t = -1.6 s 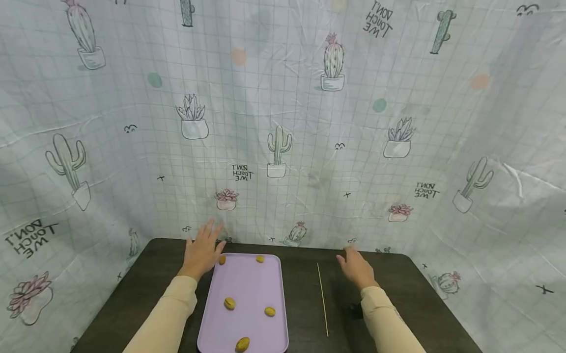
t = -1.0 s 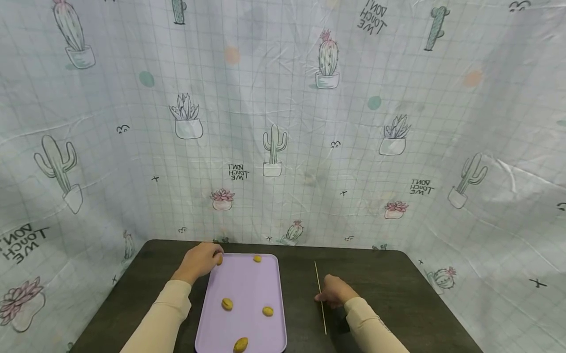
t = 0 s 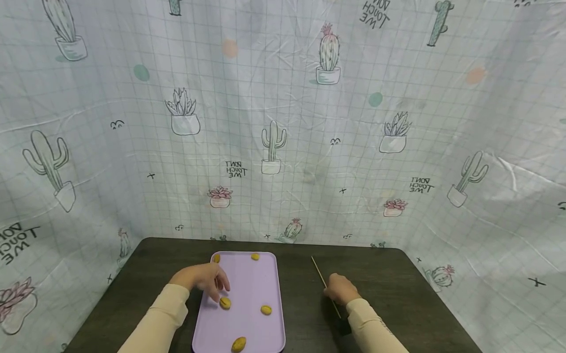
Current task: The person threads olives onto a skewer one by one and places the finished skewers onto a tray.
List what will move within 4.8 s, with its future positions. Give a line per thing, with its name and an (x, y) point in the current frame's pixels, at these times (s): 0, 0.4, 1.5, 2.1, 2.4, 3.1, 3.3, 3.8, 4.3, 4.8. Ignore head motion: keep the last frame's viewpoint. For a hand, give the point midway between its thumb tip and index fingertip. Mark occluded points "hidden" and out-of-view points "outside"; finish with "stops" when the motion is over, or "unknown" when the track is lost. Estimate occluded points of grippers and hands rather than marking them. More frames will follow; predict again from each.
thin wooden skewer: (326, 287) (328, 284) (345, 260) (339, 252) stops
yellow-green olive: (225, 303) (226, 303) (224, 269) (224, 259) (222, 256) (219, 253) (219, 255) (219, 254) stops
left hand: (233, 295) (234, 303) (241, 269) (237, 259) (235, 256) (234, 251) (233, 255) (234, 252) (231, 249) (230, 247)
right hand: (338, 291) (341, 288) (360, 266) (365, 256) (363, 255) stops

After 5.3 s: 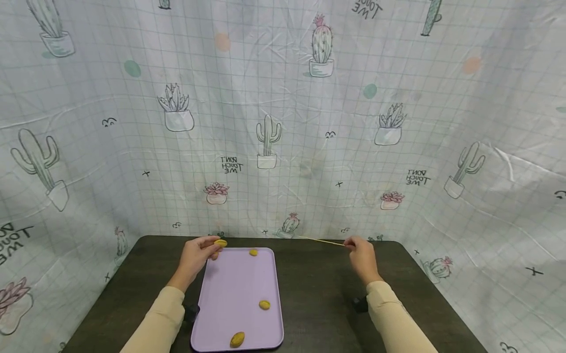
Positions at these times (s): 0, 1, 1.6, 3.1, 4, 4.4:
thin wooden skewer: (333, 242) (325, 238) (316, 236) (303, 233) (294, 234) (292, 236)
yellow-green olive: (221, 243) (228, 240) (233, 238) (243, 237) stops
left hand: (229, 240) (238, 238) (242, 236) (253, 236) stops
right hand: (355, 244) (349, 239) (345, 238) (333, 234) (325, 236) (322, 236)

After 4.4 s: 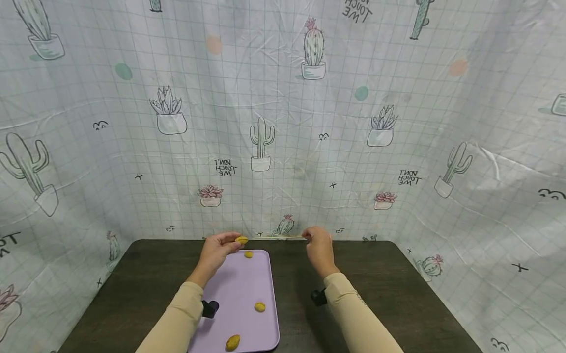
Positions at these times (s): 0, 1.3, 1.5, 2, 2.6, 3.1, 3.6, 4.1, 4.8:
thin wooden skewer: (287, 237) (282, 239) (282, 240) (282, 240) (280, 240) (279, 239) stops
right hand: (316, 237) (313, 240) (312, 241) (311, 241) (309, 241) (307, 239) (306, 240) stops

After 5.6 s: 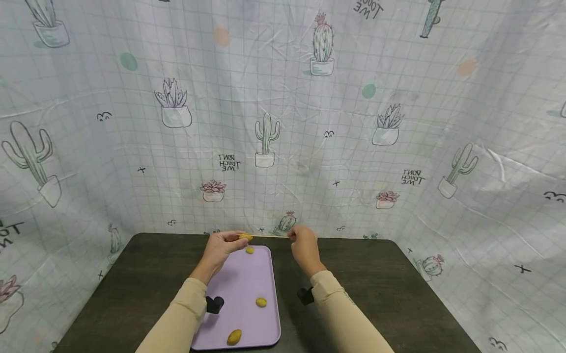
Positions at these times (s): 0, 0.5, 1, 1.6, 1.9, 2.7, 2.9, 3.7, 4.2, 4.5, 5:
thin wooden skewer: (275, 236) (273, 236) (272, 237) (270, 237) (270, 237) (266, 237) (266, 237) (264, 237) (262, 236) stops
left hand: (257, 236) (257, 236) (260, 237) (261, 236) (262, 236) (263, 237) (263, 237) (266, 237) stops
right hand: (302, 237) (301, 239) (302, 240) (300, 239) (299, 239) (296, 239) (296, 240) (294, 239) (292, 240) stops

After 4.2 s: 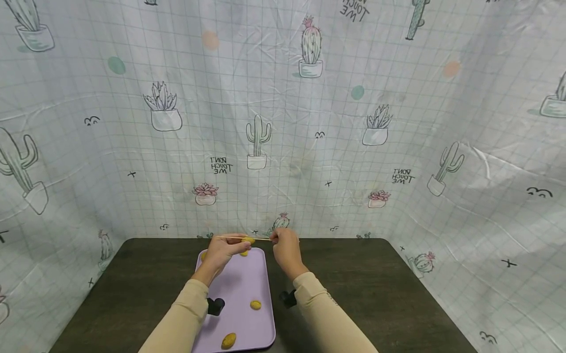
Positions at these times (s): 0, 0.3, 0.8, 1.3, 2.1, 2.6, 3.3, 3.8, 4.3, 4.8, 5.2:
thin wooden skewer: (255, 238) (253, 239) (251, 239) (250, 239) (248, 239) (259, 241) (261, 238) (266, 238) (269, 244) stops
yellow-green olive: (248, 240) (249, 241) (250, 241) (251, 241) (254, 242) (264, 244) (266, 243) (269, 243) (272, 247) stops
yellow-green olive: (256, 305) (256, 305) (256, 305) (256, 305) (256, 305) (256, 305) (257, 305) (246, 277) (229, 248) (228, 241) (229, 240)
left hand: (260, 239) (260, 240) (261, 240) (263, 240) (265, 241) (265, 270) (265, 304) (258, 278) (244, 247) (242, 240) (243, 239)
right hand: (285, 241) (284, 242) (281, 242) (280, 242) (278, 243) (289, 246) (291, 244) (295, 246) (298, 249) stops

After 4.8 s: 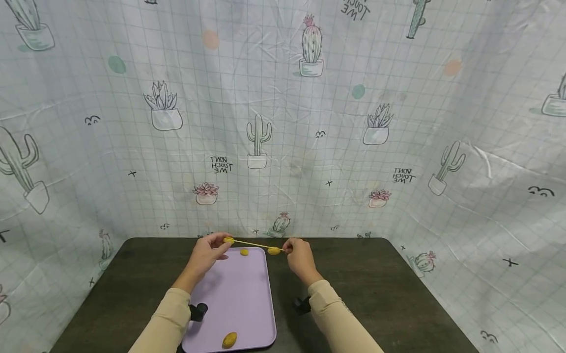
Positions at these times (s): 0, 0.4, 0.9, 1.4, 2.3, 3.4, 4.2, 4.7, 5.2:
yellow-green olive: (229, 240) (229, 240) (231, 243) (233, 245) (238, 247) (242, 250) (246, 251) stops
left hand: (243, 239) (243, 239) (245, 242) (247, 244) (252, 246) (256, 249) (259, 250) stops

